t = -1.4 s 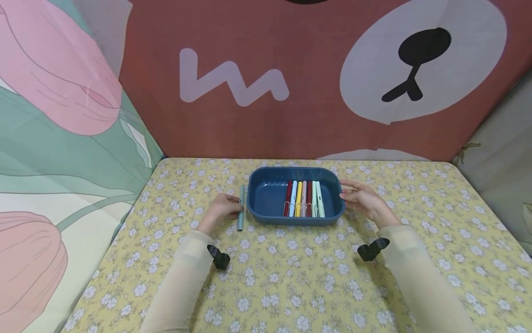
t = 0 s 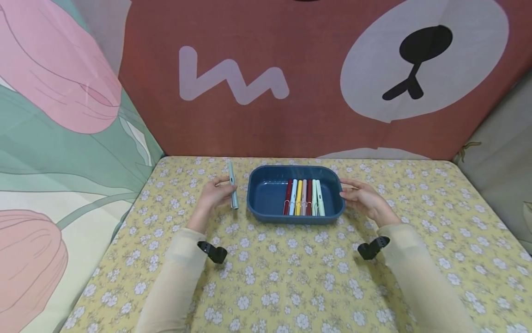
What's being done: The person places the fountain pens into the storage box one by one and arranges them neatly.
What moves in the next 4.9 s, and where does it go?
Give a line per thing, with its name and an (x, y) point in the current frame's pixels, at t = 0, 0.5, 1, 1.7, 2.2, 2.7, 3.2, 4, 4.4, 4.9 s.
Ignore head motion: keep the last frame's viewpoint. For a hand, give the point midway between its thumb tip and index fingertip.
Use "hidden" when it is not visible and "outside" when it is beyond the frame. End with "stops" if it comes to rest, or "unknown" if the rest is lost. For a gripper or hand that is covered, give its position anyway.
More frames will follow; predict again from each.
gray-green plastic clothespin: (233, 185) (237, 181) (248, 181) (260, 183) (267, 184) (273, 185) (278, 188) (281, 191) stops
left hand: (235, 181) (238, 176) (251, 175) (264, 180) (271, 181) (277, 183) (282, 186) (286, 190) stops

